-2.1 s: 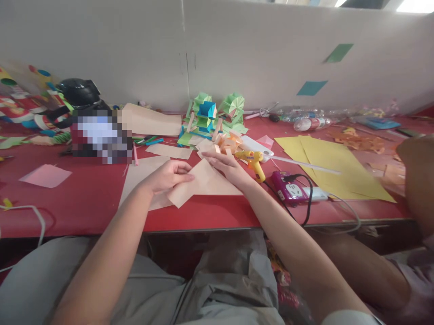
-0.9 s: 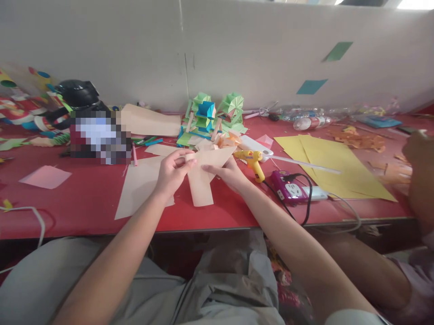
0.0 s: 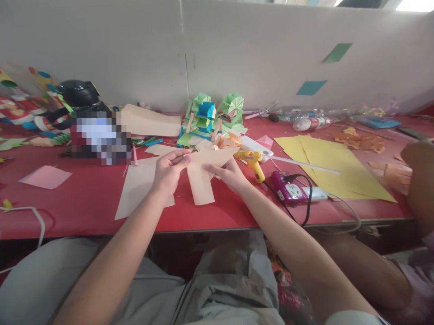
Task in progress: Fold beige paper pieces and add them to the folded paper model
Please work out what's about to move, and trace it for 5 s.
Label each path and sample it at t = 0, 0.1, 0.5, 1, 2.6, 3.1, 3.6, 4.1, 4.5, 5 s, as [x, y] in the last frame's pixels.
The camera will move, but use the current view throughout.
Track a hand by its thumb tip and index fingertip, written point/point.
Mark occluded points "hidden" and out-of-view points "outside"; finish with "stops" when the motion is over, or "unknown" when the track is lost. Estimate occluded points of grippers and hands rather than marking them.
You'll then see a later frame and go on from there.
beige folding paper: [205, 172] [205, 172] [205, 171] [205, 167] [215, 151] [198, 167] [212, 194] [209, 199] [187, 182] [198, 184]
left hand: [194, 156]/[191, 151] [194, 156]/[191, 151] [194, 156]/[191, 151] [196, 158]/[193, 157] [201, 166]/[196, 165] [173, 158]/[175, 160] [193, 177]/[195, 181] [197, 177]/[198, 181] [173, 164]/[173, 168] [189, 168]/[192, 169]
right hand: [205, 165]/[204, 160] [205, 166]/[204, 160] [206, 164]/[205, 162] [209, 161]/[208, 161] [222, 149]/[219, 151] [218, 150]/[211, 146] [203, 177]/[203, 180] [204, 181]/[203, 182] [211, 172]/[212, 175] [203, 171]/[201, 175]

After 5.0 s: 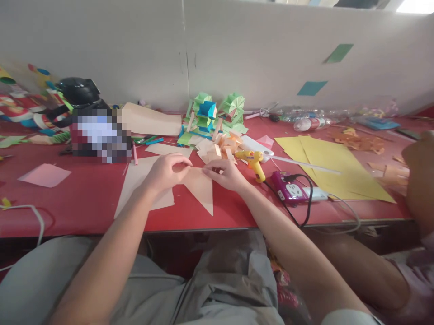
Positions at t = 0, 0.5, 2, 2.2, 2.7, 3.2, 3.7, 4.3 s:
beige folding paper: [199, 183] [202, 180] [193, 195] [195, 195] [195, 196] [194, 196] [194, 196] [194, 190]
left hand: [190, 167]/[192, 169] [178, 166]/[178, 168] [194, 181]/[197, 170] [192, 184]/[201, 171] [196, 178]/[201, 169] [197, 177]/[201, 169] [196, 178]/[201, 169] [195, 173]/[198, 165]
right hand: [204, 170]/[202, 174] [209, 166]/[206, 170] [206, 169]/[210, 169] [209, 167]/[211, 167] [214, 170]/[212, 165] [215, 174]/[212, 170] [216, 174]/[212, 169] [212, 170]/[214, 166]

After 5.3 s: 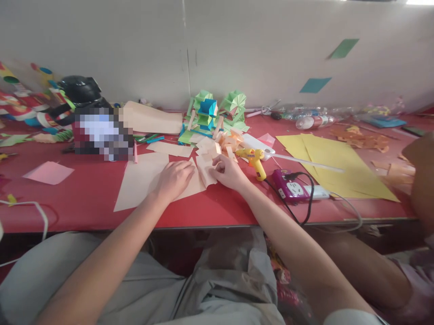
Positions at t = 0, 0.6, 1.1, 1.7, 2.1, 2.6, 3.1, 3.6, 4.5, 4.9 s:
beige folding paper: [192, 185] [194, 184] [194, 182] [193, 179] [192, 177] [198, 179] [192, 168] [204, 165] [204, 174] [207, 170]
beige paper strip: [206, 171] [205, 169] [207, 168] [207, 168] [207, 161] [208, 155] hidden hidden hidden hidden
left hand: [194, 171]/[198, 170] [195, 174]/[196, 169] [196, 176]/[197, 171] [199, 180]/[197, 170] [196, 177]/[196, 164] [202, 170]/[203, 156] [183, 149]/[188, 149] [188, 149]/[198, 151] [198, 171]/[196, 161] [208, 170]/[208, 157]
right hand: [210, 170]/[215, 167] [209, 169]/[216, 167] [214, 173]/[217, 167] [215, 175]/[217, 168] [217, 168]/[218, 166] [205, 162]/[206, 175] [208, 164]/[214, 172] [211, 160]/[212, 163] [219, 152]/[214, 148] [212, 157]/[213, 160]

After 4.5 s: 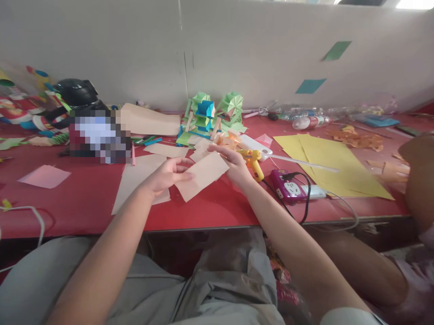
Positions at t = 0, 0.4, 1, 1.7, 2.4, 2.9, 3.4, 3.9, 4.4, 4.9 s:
beige folding paper: [201, 175] [205, 172] [205, 180] [205, 179] [205, 181] [206, 182] [203, 176] [205, 168] [209, 162] [208, 160]
left hand: [196, 172]/[193, 163] [205, 172]/[206, 159] [206, 169]/[204, 160] [205, 166]/[203, 161] [198, 158]/[195, 164] [195, 156]/[194, 157] [199, 158]/[196, 162] [204, 164]/[200, 167] stops
right hand: [217, 153]/[212, 149] [210, 158]/[210, 161] [210, 157]/[212, 165] [210, 158]/[211, 167] [210, 159]/[211, 169] [207, 160]/[210, 171] [210, 155]/[215, 168] [216, 150]/[219, 163] [222, 145]/[223, 158] [224, 144]/[222, 155]

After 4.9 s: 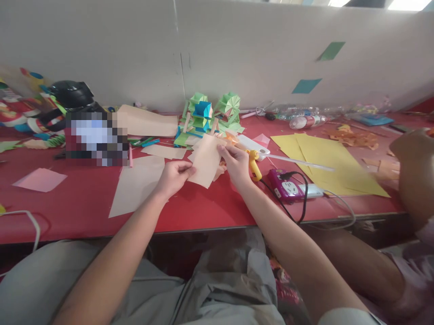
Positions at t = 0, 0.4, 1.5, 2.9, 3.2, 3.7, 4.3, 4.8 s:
beige folding paper: [205, 161] [206, 162] [198, 178] [197, 184] [197, 184] [198, 178] [199, 174] [201, 168]
left hand: [201, 168]/[196, 168] [200, 169]/[197, 160] [196, 163]/[195, 164] [193, 160]/[191, 160] [191, 159]/[190, 161] [195, 164]/[194, 164] [197, 165]/[194, 168] [196, 165]/[194, 172]
right hand: [220, 145]/[219, 156] [218, 147]/[220, 142] [201, 160]/[206, 169] [203, 159]/[207, 170] [202, 160]/[207, 170] [207, 154]/[211, 166] [210, 152]/[213, 163] [214, 148]/[219, 161]

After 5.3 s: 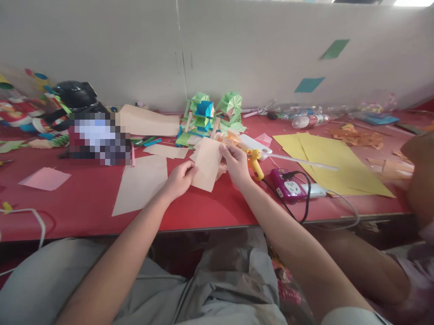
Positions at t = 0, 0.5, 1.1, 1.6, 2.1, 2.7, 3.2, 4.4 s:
beige folding paper: [206, 163] [204, 162] [204, 163] [203, 175] [198, 168] [201, 176] [202, 177] [199, 173]
left hand: [201, 167]/[198, 172] [196, 163]/[194, 168] [197, 166]/[193, 173] [199, 165]/[195, 168] [193, 159]/[190, 164] [195, 164]/[197, 159] [194, 161]/[193, 159] [198, 165]/[193, 163]
right hand: [221, 144]/[221, 155] [220, 145]/[219, 152] [220, 144]/[222, 158] [212, 152]/[215, 163] [204, 160]/[204, 165] [206, 163]/[202, 160] [206, 162]/[200, 160] [201, 167]/[200, 161]

